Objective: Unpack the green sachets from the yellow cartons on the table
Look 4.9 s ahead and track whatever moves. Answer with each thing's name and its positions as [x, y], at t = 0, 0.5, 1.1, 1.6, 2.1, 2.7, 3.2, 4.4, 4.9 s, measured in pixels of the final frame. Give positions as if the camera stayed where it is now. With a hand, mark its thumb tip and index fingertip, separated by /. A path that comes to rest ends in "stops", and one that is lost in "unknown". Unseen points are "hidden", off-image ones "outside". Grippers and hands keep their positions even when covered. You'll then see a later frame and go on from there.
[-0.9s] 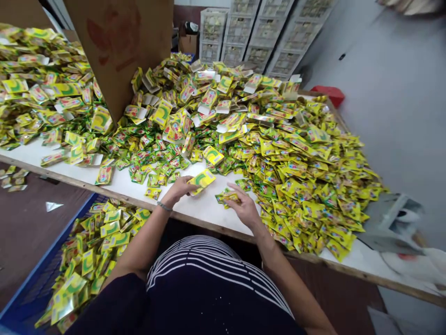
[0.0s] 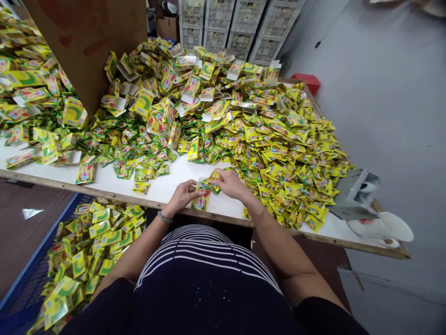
green sachets: hidden hidden hidden hidden hidden hidden hidden [230, 171] [215, 177]
left hand: [207, 193]/[201, 188] [209, 197]/[207, 189] [212, 197]/[209, 191] [208, 195]/[205, 189] [204, 194]/[200, 187] [204, 195]/[195, 185] [204, 196]/[198, 185] [132, 191]/[132, 188] [204, 148]/[192, 143]
right hand: [209, 179]/[216, 182] [207, 182]/[203, 179] [209, 183]/[209, 183] [205, 190]/[208, 194] [207, 192]/[206, 190] [204, 186]/[204, 188] [205, 187]/[203, 189] [227, 174]/[224, 171] [214, 179]/[216, 170]

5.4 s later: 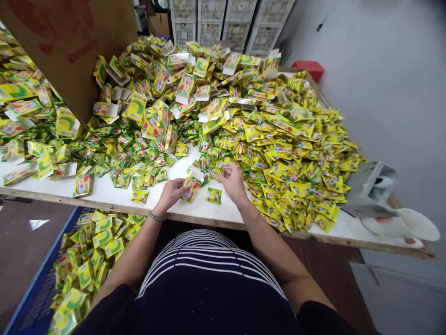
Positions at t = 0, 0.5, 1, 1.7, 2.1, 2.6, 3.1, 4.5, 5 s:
yellow carton: [194, 170] [195, 200] [203, 199] [206, 199] [198, 200] [197, 203] [200, 201] [196, 202] [198, 204]
green sachets: [217, 174] [209, 182] hidden hidden hidden hidden hidden hidden hidden
yellow sachets: hidden hidden [233, 188] [236, 187] [231, 185] [215, 190] hidden hidden hidden
right hand: [211, 175]/[218, 168] [209, 187]/[208, 181] [229, 183]/[227, 181] [237, 189]/[234, 186] [225, 189]/[227, 184] [214, 185]/[217, 186] [213, 186]/[215, 187] [202, 193]/[199, 187] [206, 190]/[203, 189]

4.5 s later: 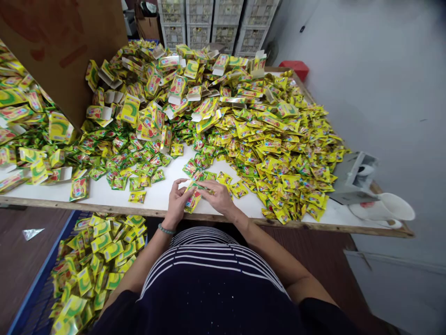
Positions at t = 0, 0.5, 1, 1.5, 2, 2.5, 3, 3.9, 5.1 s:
yellow carton: [193, 198] [195, 200] [194, 202] [195, 203] [129, 223] hidden hidden hidden hidden
bunch of green and yellow sachets: hidden hidden hidden hidden hidden [223, 179] [223, 174] [204, 184] [222, 186]
left hand: [195, 188]/[189, 180] [196, 190]/[191, 183] [196, 191]/[191, 186] [197, 192]/[194, 188] [136, 210]/[129, 210] [190, 173]/[180, 176] [189, 171]/[185, 168] [199, 184]/[195, 180] [165, 144]/[162, 141]
right hand: [199, 189]/[196, 184] [203, 186]/[200, 186] [205, 193]/[199, 192] [205, 195]/[198, 192] [201, 194]/[197, 189] [221, 181]/[224, 176] [222, 177]/[225, 171] [203, 184]/[204, 181] [224, 185]/[221, 182]

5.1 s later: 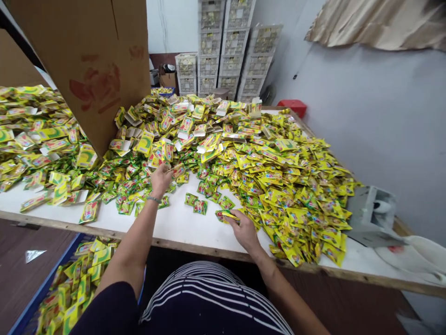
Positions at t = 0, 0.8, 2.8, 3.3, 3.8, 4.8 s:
yellow carton: [174, 172] [202, 231] [207, 232] stops
bunch of green and yellow sachets: [226, 216] [221, 211] [213, 215] hidden hidden hidden
left hand: [173, 172]/[170, 169] [207, 226]/[203, 221] [213, 228]/[212, 221] [207, 224]/[207, 220] [205, 225]/[202, 218] [205, 226]/[200, 213]
right hand: [227, 215]/[225, 212] [216, 213]/[216, 208] [214, 213]/[215, 217] [208, 217]/[201, 216] [210, 222]/[208, 220] [206, 218]/[205, 221]

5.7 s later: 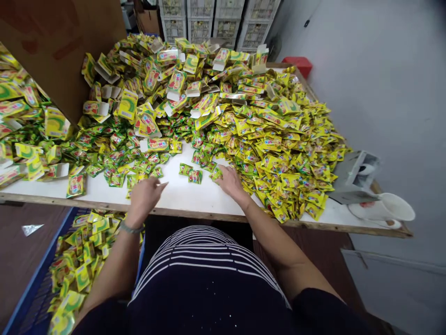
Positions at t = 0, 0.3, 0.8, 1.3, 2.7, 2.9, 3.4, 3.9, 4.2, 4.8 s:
yellow carton: [155, 145] [155, 145] [155, 145] [155, 145] [157, 151] [184, 170] [192, 180] [197, 193] [201, 202] [202, 202]
bunch of green and yellow sachets: hidden [233, 186] [228, 185] [216, 180] [212, 189] [215, 180] [209, 188] [210, 180] [204, 182] hidden
left hand: [164, 184]/[159, 187] [203, 177]/[197, 177] [214, 181]/[210, 176] [208, 183]/[202, 176] [160, 156]/[160, 147] [178, 176]/[183, 164] [195, 179]/[190, 176] unknown
right hand: [216, 178]/[217, 166] [235, 179]/[234, 175] [229, 186]/[227, 173] [222, 179]/[219, 175] [207, 187]/[210, 186] [207, 182]/[209, 179] [203, 187]/[205, 185] [209, 183]/[207, 180] [203, 186]/[201, 181] [201, 190]/[205, 194]

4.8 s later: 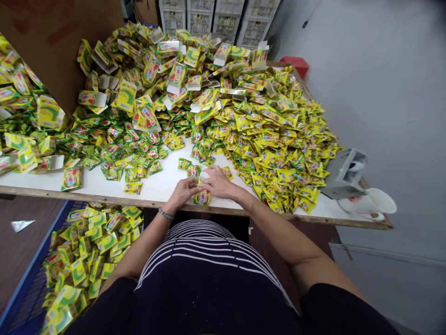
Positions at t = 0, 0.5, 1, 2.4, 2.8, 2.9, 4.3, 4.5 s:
bunch of green and yellow sachets: hidden hidden hidden [226, 173] [222, 173] [221, 174] [214, 180] [217, 181]
left hand: [206, 190]/[202, 183] [204, 191]/[199, 182] [201, 188]/[195, 182] [192, 182]/[192, 179] [155, 175]/[148, 179] [173, 171]/[166, 175] [217, 173]/[208, 171] [208, 130]/[205, 113]
right hand: [200, 183]/[204, 188] [208, 190]/[207, 184] [204, 182]/[202, 181] [206, 188]/[202, 178] [222, 175]/[225, 165] [220, 176]/[223, 165] [214, 180]/[213, 182] [218, 180]/[215, 180]

